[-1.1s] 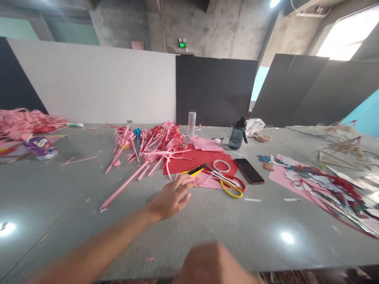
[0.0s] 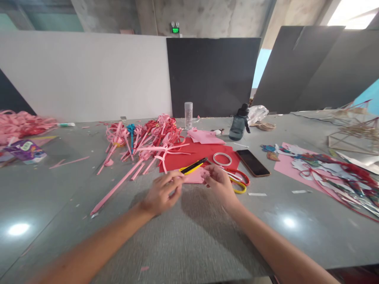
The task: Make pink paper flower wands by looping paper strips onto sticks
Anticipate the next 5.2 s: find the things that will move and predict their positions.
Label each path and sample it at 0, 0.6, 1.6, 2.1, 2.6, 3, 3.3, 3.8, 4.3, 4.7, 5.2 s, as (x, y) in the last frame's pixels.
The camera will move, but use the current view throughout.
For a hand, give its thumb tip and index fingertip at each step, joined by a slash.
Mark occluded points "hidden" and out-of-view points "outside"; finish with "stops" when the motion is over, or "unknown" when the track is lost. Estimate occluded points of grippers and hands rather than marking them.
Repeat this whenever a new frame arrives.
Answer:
red stick with pink paper strips: (165, 150) (164, 150) (168, 150) (172, 159) (173, 159) (173, 160) (174, 160) (174, 160) (176, 161) stops
left hand: (177, 185)/(186, 181) (150, 159)/(152, 151) (152, 160)/(153, 157) (156, 162)/(157, 160) (158, 162)/(158, 161) (157, 162)/(158, 161) (157, 163)/(159, 161) (158, 163)/(159, 161) (160, 164)/(161, 162) stops
right hand: (203, 174)/(204, 174) (213, 169)/(212, 168) (221, 162)/(217, 159) (222, 162)/(216, 158) (223, 164)/(216, 159) (220, 164)/(215, 158) (219, 166)/(214, 159) (218, 168)/(212, 157) (217, 171)/(210, 157) (214, 174)/(207, 161) (213, 175)/(210, 162)

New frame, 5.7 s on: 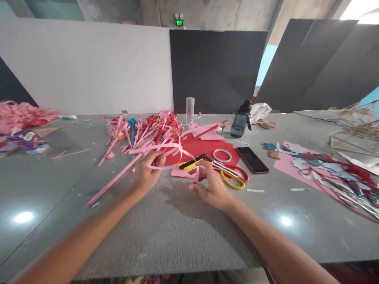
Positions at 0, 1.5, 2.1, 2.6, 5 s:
red stick with pink paper strips: (179, 147) (197, 162) (201, 164) (202, 166) (220, 182)
left hand: (164, 158)/(164, 155) (193, 180)/(190, 188) (194, 184)/(191, 191) (193, 185)/(191, 191) (208, 157)/(211, 150)
right hand: (192, 184)/(196, 170) (219, 160)/(222, 152) (215, 158)/(214, 155) (236, 149)/(228, 153) (226, 152)/(223, 153)

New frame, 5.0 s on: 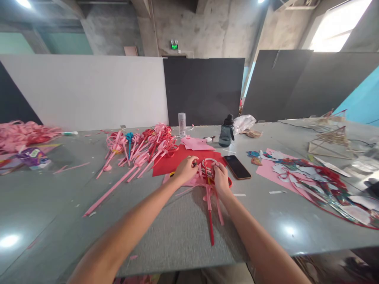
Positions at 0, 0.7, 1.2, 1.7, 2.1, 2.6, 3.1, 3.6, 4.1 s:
red stick with pink paper strips: (208, 188) (206, 187) (204, 184) (202, 184) (197, 184) (197, 188) (198, 186) (197, 186) (200, 192)
left hand: (197, 166)/(199, 160) (210, 164)/(207, 159) (209, 165)/(205, 156) (206, 155)/(205, 154) (207, 154)/(202, 158) unknown

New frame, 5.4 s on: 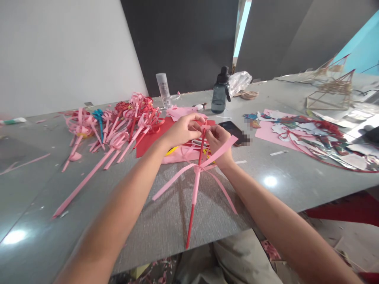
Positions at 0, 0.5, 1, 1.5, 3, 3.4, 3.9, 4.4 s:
red stick with pink paper strips: (198, 169) (199, 169) (201, 167) (201, 167) (156, 140) (159, 141) (173, 144) (177, 143)
left hand: (202, 134)/(207, 124) (182, 125)/(182, 123) (169, 148)/(182, 136) (167, 115)/(172, 117) (144, 87)/(143, 89) (147, 91)/(147, 92) (167, 92)/(164, 90) (167, 93)/(160, 79)
right hand: (206, 131)/(205, 134) (208, 131)/(207, 134) (208, 131)/(210, 134) (208, 131)/(210, 129) (186, 171)/(177, 150) (197, 153)/(190, 136) (204, 128)/(204, 130) (188, 112)/(189, 118)

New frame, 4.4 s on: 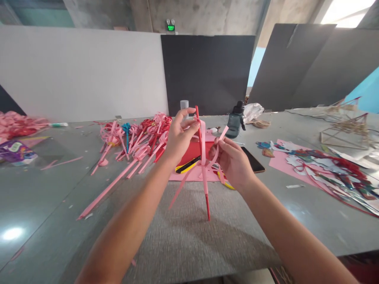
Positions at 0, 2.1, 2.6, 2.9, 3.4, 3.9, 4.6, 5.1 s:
red stick with pink paper strips: (204, 165) (188, 165) (187, 164) (185, 163) (185, 167) (179, 169) (186, 167) (191, 164)
right hand: (217, 142)/(216, 146) (207, 122)/(209, 122) (206, 122)/(211, 123) (204, 124)/(210, 128) (204, 131)/(207, 131) (201, 129)/(203, 130) (203, 130)/(206, 129) (205, 130)/(211, 134)

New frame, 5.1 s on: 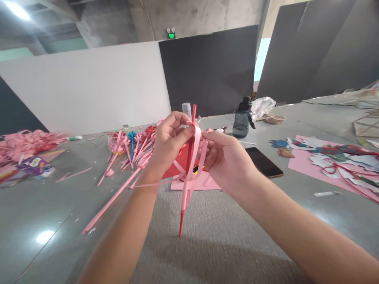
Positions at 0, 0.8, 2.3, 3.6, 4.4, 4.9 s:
red stick with pink paper strips: (187, 177) (184, 177) (190, 180) (189, 185) (182, 170) (172, 161)
left hand: (196, 127)/(190, 126) (195, 130)/(189, 130) (198, 126)/(193, 125) (195, 133)/(196, 131) (182, 119)/(179, 111) (164, 110)/(159, 104)
right hand: (201, 134)/(208, 139) (193, 136)/(203, 144) (202, 127)/(204, 130) (207, 128)/(208, 129) (200, 131)/(199, 131) (191, 175)/(188, 160)

